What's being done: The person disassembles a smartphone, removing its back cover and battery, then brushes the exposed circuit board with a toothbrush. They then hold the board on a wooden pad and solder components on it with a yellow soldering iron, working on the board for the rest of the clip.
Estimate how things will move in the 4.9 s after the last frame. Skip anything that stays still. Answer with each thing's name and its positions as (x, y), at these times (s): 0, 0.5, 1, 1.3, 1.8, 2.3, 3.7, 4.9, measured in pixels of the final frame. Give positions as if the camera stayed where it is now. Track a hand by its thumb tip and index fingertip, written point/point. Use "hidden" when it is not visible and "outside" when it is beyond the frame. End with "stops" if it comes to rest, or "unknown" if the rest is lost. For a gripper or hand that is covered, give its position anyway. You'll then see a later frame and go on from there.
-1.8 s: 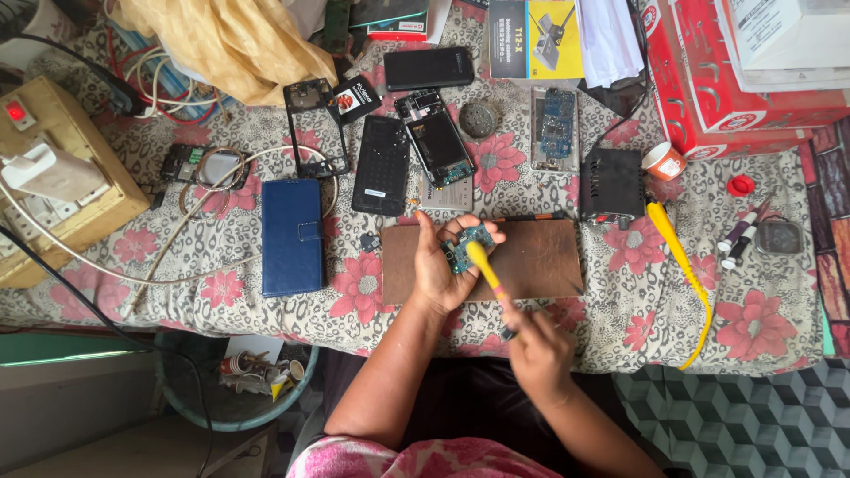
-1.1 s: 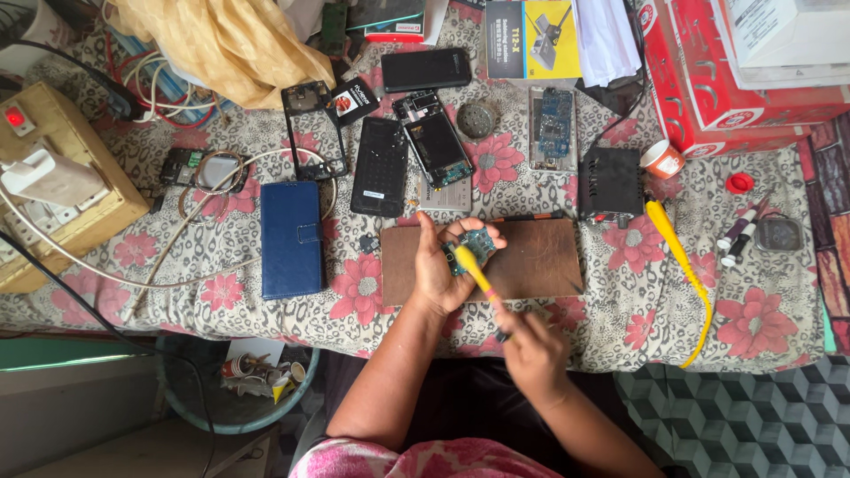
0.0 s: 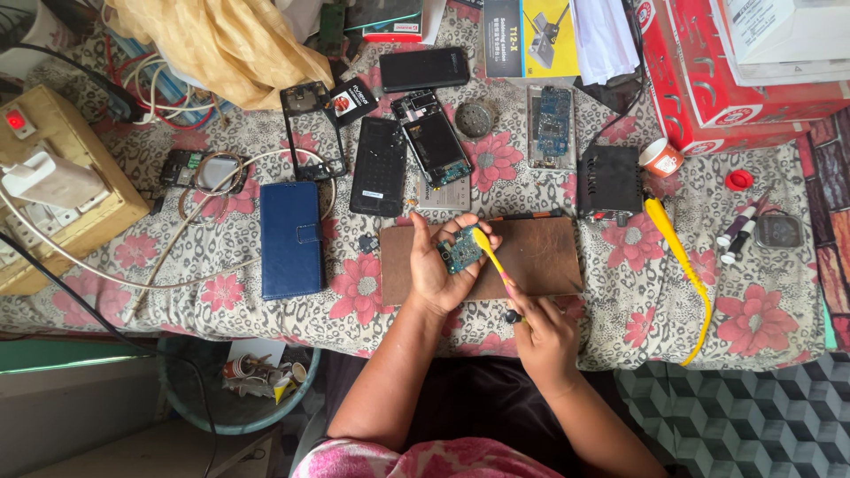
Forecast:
small blue-green circuit board: (461, 250) (465, 244) (479, 230) (474, 229) (477, 232) (456, 246) (465, 248) (463, 249)
yellow and pink toothbrush: (505, 276) (516, 288) (541, 281) (538, 282) (534, 284) (514, 294) (491, 285) (505, 281)
small green and black screwdriver: (513, 317) (529, 331) (557, 325) (553, 327) (551, 328) (533, 336) (502, 330) (515, 325)
left hand: (407, 214)/(473, 223) (453, 223)/(459, 212) (477, 229)/(468, 209) (454, 212)/(462, 210) (456, 214)/(461, 220) (415, 204)/(473, 217) (414, 209)/(497, 212) (408, 211)/(494, 213)
right hand: (523, 313)/(508, 286) (525, 315)/(526, 294) (538, 309)/(547, 288) (535, 312)/(544, 288) (531, 313)/(540, 290) (517, 322)/(520, 296) (513, 317)/(500, 292) (520, 314)/(508, 290)

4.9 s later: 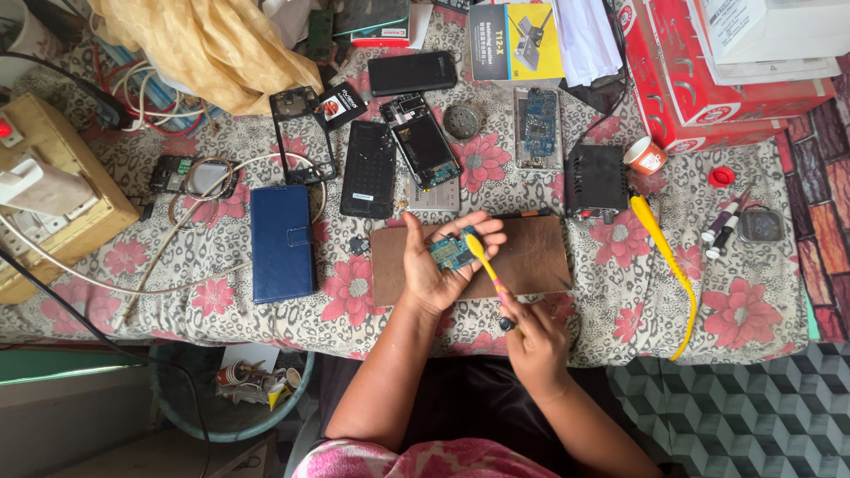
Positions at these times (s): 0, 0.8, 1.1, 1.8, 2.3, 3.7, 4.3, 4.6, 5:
small blue-green circuit board: (454, 250) (449, 246) (460, 252) (463, 257) hidden (474, 260) stops
yellow and pink toothbrush: (497, 281) (505, 290) (516, 277) (555, 264) (563, 260) (552, 263) (533, 266) (529, 257) (569, 245)
small green and black screwdriver: (507, 324) (516, 333) (527, 316) (571, 315) (577, 310) (562, 310) (552, 309) (550, 303) (584, 291)
left hand: (399, 213)/(485, 214) (394, 213)/(473, 207) (405, 213)/(487, 219) (413, 217)/(490, 220) (485, 266)/(479, 233) (473, 279)/(460, 237) (474, 280)/(467, 243) (477, 281)/(463, 235) (472, 278)/(458, 242)
right hand: (513, 314)/(500, 290) (524, 320)/(511, 291) (525, 302)/(524, 279) (556, 299)/(566, 278) (564, 303)/(575, 278) (548, 307)/(557, 279) (539, 304)/(545, 287) (539, 296)/(549, 285) (576, 286)/(585, 274)

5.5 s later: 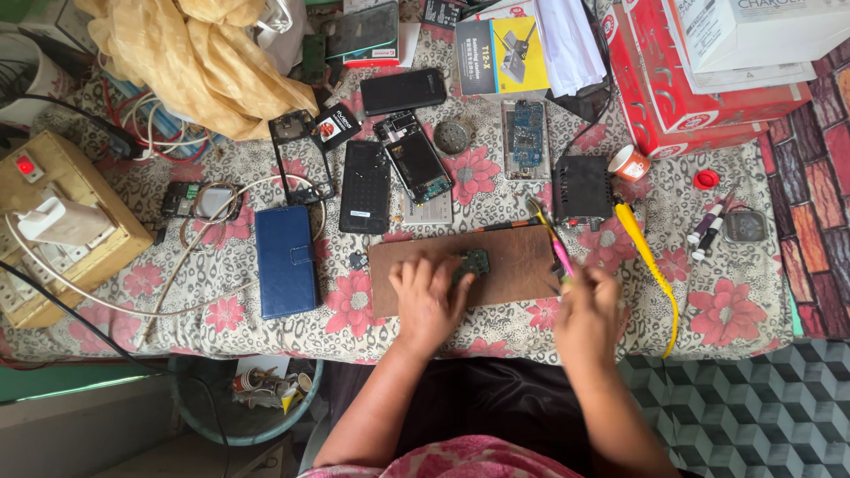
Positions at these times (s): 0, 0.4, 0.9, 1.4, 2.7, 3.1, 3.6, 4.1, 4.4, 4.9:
yellow and pink toothbrush: (558, 246) (573, 257) stops
small green and black screwdriver: (525, 298) (479, 304) (384, 262) (390, 258) (567, 202) (581, 215) (594, 225) (541, 203) (390, 228) (408, 227)
yellow soldering iron: (631, 227) (631, 227) (631, 227) (633, 228) (621, 245) (625, 245) (652, 252) (786, 308) (691, 268) (577, 248)
left hand: (470, 276)/(456, 256) (494, 310)/(496, 301) (381, 267)/(342, 240) (399, 263)/(339, 238) (584, 227)/(548, 189) (588, 229)/(562, 204) (591, 226)/(592, 194) (546, 231)/(524, 180) (403, 235)/(350, 201) (425, 237)/(377, 208)
right hand: (563, 296)/(568, 262) (493, 322)/(507, 305) (626, 253)/(660, 236) (618, 225)/(638, 204) (606, 243)/(618, 227) (611, 243)/(621, 227) (650, 256)/(656, 239) (784, 306)/(803, 309) (710, 281)/(702, 264) (594, 230)/(591, 229)

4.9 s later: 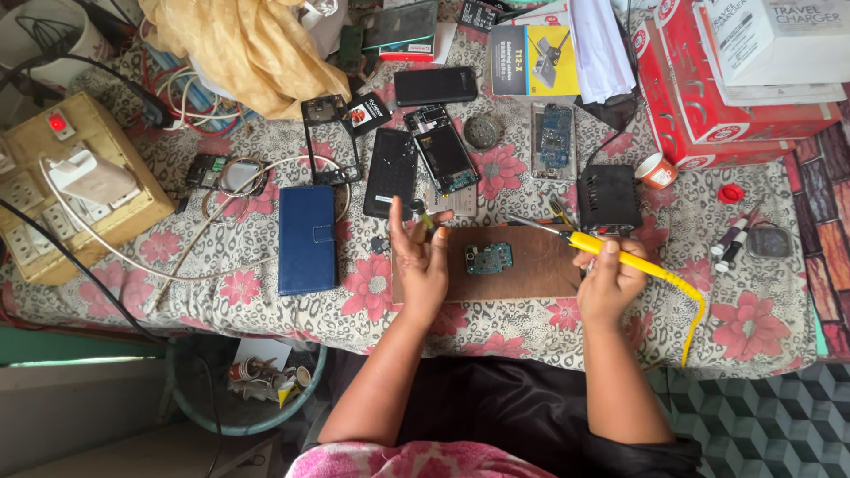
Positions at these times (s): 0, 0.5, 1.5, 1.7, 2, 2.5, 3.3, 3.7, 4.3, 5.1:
small green and black screwdriver: (425, 223) (414, 242) (431, 237) stops
yellow soldering iron: (602, 248) (586, 245) (576, 243) (581, 243) (584, 243) (587, 247) (583, 248) (580, 248) (574, 249) (571, 250)
left hand: (441, 234)/(396, 201) (432, 246)/(384, 228) (449, 238)/(409, 222) (450, 241)/(420, 228) (447, 242)/(408, 223) (451, 242)/(414, 224) stops
right hand: (613, 239)/(609, 239) (589, 240)/(587, 226) (564, 238)/(569, 228) (576, 232)/(579, 229) (577, 229)/(581, 230) (581, 233)/(584, 236) (577, 236)/(580, 238) (574, 236)/(577, 237) (566, 238)/(567, 237) (563, 241)/(563, 240)

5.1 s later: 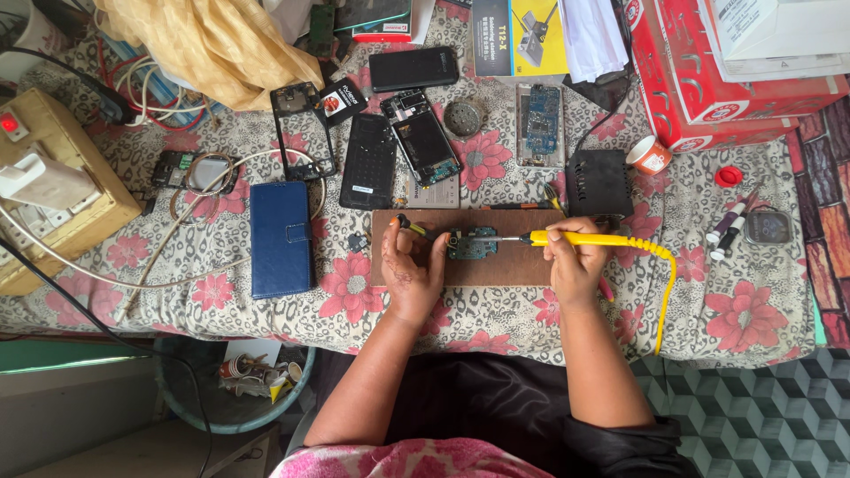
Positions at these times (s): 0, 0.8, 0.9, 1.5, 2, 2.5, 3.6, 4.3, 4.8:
small green and black screwdriver: (421, 230) (436, 189) (473, 154) (519, 144) (347, 160) (131, 226) hidden (156, 143) (397, 210)
silver phone with exposed blue board: (541, 125) (541, 125) (541, 125) (539, 128) (403, 154) (182, 196) (183, 172) (210, 166) (213, 164)
left hand: (444, 236)/(396, 219) (444, 194)/(420, 157) (474, 164)/(482, 146) (520, 152)/(504, 143) (376, 171)/(361, 188) (160, 204)/(158, 231) (244, 199)/(182, 196) (164, 138)/(149, 122) (408, 211)/(356, 164)

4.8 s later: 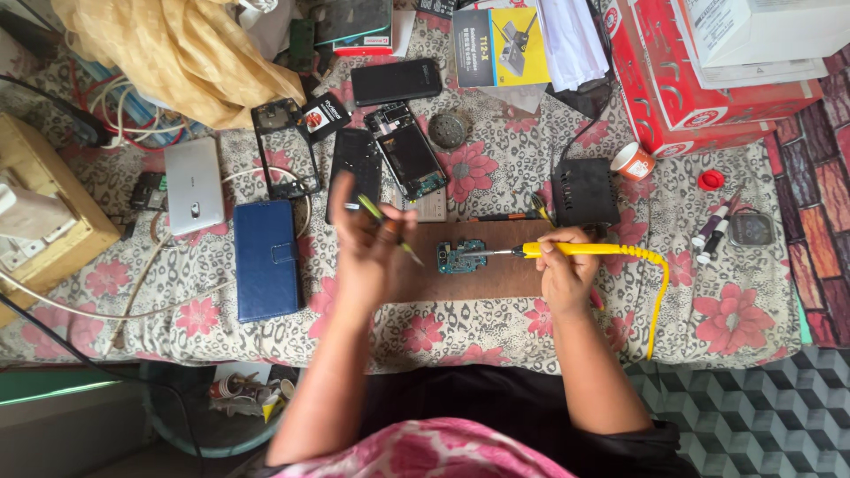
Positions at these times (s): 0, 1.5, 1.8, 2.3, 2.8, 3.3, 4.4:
small green and black screwdriver: (385, 223) (410, 254) stops
left hand: (397, 224)/(342, 178) (430, 261)/(387, 251) (429, 259)/(386, 249) stops

